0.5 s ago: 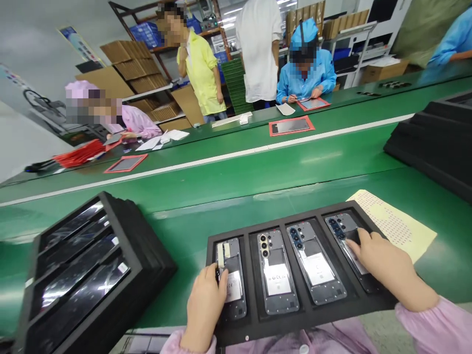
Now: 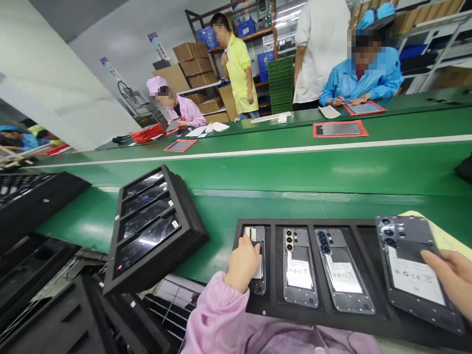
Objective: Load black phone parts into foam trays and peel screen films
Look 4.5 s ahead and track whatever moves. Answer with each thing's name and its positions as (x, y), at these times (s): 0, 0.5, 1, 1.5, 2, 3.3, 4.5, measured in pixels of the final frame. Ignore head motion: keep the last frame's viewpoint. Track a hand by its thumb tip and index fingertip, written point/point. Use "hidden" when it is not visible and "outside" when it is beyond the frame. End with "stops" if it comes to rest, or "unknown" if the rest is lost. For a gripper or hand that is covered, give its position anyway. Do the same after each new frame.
phone with cream camera cover: (255, 260) (265, 259) (277, 259) (294, 263) (306, 255) (330, 277) (341, 301)
phone with gold camera rings: (299, 267) (299, 267) (299, 267) (299, 274) (309, 262) (326, 266) (329, 290)
phone with blue camera rings: (344, 270) (344, 270) (340, 276) (340, 275) (343, 268) (328, 288) (337, 318)
phone with blue camera rings: (417, 272) (342, 265) (336, 264) (337, 264) (345, 259) (333, 301) (347, 329)
right hand: (415, 248)/(417, 257) (345, 247)/(348, 256) (334, 247)/(340, 255) (333, 244)/(335, 251) (347, 246)/(337, 232) (319, 288)/(327, 267) (352, 351)/(338, 284)

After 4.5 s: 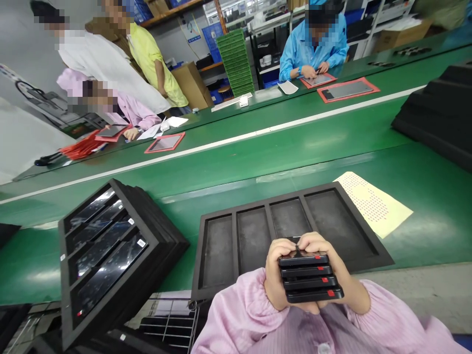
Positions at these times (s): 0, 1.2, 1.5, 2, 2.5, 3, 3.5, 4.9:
phone with cream camera cover: (306, 272) (306, 271) (304, 258) (296, 237) (292, 239) (293, 237) (293, 237) (307, 266)
phone with gold camera rings: (303, 260) (303, 260) (300, 249) (291, 237) (288, 239) (288, 238) (288, 237) (305, 256)
phone with blue camera rings: (310, 284) (310, 283) (308, 269) (302, 236) (296, 238) (297, 236) (297, 236) (310, 274)
phone with blue camera rings: (314, 295) (314, 294) (312, 281) (307, 236) (300, 237) (301, 235) (301, 234) (313, 282)
right hand: (322, 310)/(307, 253) (318, 304)/(305, 254) (303, 274)/(297, 241) (298, 248)/(297, 218) (297, 242)/(292, 224) (299, 240)/(293, 224) (309, 237)/(290, 225) (315, 293)/(310, 256)

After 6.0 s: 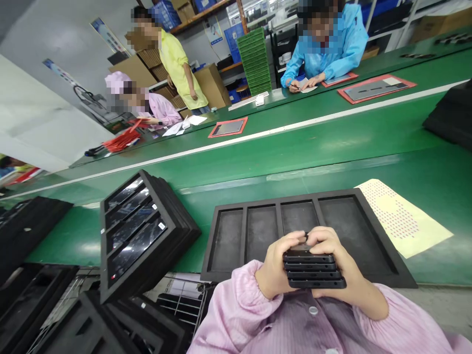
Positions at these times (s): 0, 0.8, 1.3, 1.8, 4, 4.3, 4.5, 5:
phone with cream camera cover: (311, 266) (317, 266) (313, 264) (309, 266) (308, 257) (309, 259) (309, 260) (302, 261)
phone with gold camera rings: (308, 258) (314, 257) (311, 255) (307, 257) (306, 246) (307, 246) (306, 246) (299, 251)
phone with blue camera rings: (314, 275) (321, 274) (316, 272) (312, 275) (310, 265) (312, 268) stops
phone with blue camera rings: (317, 284) (325, 283) (319, 280) (315, 283) (312, 272) (314, 276) stops
left hand: (318, 292)/(301, 242) (322, 283)/(308, 251) (316, 271)/(307, 249) (312, 273)/(303, 249) (312, 272)/(303, 243) (308, 268)/(302, 245) (308, 267)/(302, 246) (313, 268)/(302, 247)
right hand: (315, 296)/(311, 257) (325, 295)/(318, 256) (319, 292)/(314, 251) (313, 295)/(311, 253) (423, 219)/(423, 229) (417, 217)/(407, 218) (344, 240)/(349, 253) (316, 252)/(316, 267)

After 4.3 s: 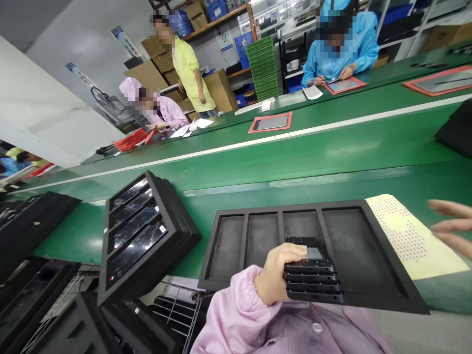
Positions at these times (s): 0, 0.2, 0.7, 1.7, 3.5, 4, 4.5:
phone with gold camera rings: (309, 263) (308, 263) (301, 267) (307, 269) outside outside hidden
left hand: (310, 286)/(304, 262) (310, 286)/(304, 262) (315, 288)/(304, 263) (311, 291)/(304, 263) outside outside (140, 297)/(115, 287)
right hand: (430, 240)/(418, 239) (350, 261)/(355, 274) (319, 271)/(318, 288) (331, 303)/(332, 296) unknown

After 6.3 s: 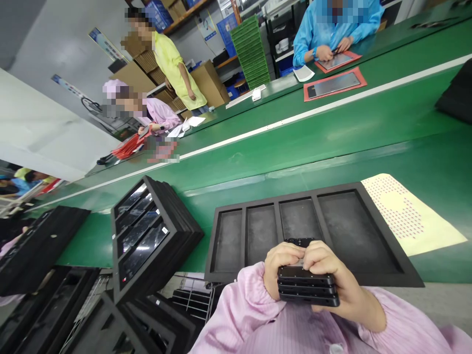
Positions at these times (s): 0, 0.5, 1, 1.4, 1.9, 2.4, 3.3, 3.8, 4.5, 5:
phone with blue camera rings: (307, 290) (311, 269) (291, 287) (296, 299) (308, 287) (309, 288) (309, 280) stops
phone with blue camera rings: (309, 300) (314, 278) (295, 298) (300, 312) (311, 296) (312, 298) (312, 289) stops
left hand: (292, 270)/(300, 263) (314, 276)/(308, 255) (293, 275)/(288, 265) (294, 276)/(292, 268) (306, 273)/(306, 263) (303, 270)/(306, 260) (309, 269)/(305, 259) stops
right hand: (318, 313)/(312, 277) (322, 288)/(315, 261) (299, 318)/(290, 279) (304, 334)/(294, 289) (316, 307)/(308, 272) (319, 305)/(310, 272) (314, 296)/(308, 267) (315, 299)/(309, 268) (313, 293)/(309, 266) (316, 302)/(308, 269)

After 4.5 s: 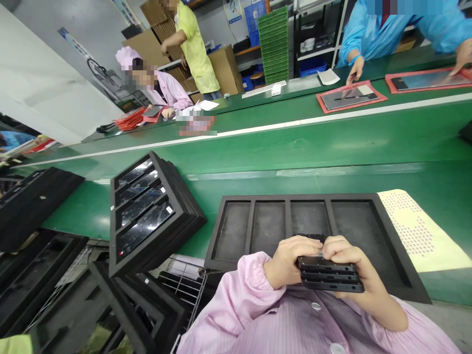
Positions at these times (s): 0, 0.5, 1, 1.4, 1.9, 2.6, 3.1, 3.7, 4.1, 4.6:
phone with blue camera rings: (330, 277) (328, 280) (330, 284) (332, 278) (309, 228) (309, 236) stops
phone with blue camera rings: (333, 287) (332, 289) (332, 293) (336, 288) (316, 227) (316, 236) stops
left hand: (325, 268)/(322, 259) (323, 268)/(323, 259) (324, 271)/(324, 262) (321, 269)/(324, 253) (317, 232)/(315, 242) (294, 208)/(302, 194) (302, 209)/(300, 195) (300, 209)/(299, 195) (300, 209)/(299, 195) (302, 215)/(300, 195)
right hand: (340, 292)/(335, 265) (344, 301)/(334, 268) (341, 302)/(333, 270) (344, 298)/(336, 265) (324, 203)/(321, 193) (303, 204)/(302, 198) (307, 208)/(301, 198) (306, 206)/(301, 198) (306, 207)/(300, 199) (305, 212)/(300, 198)

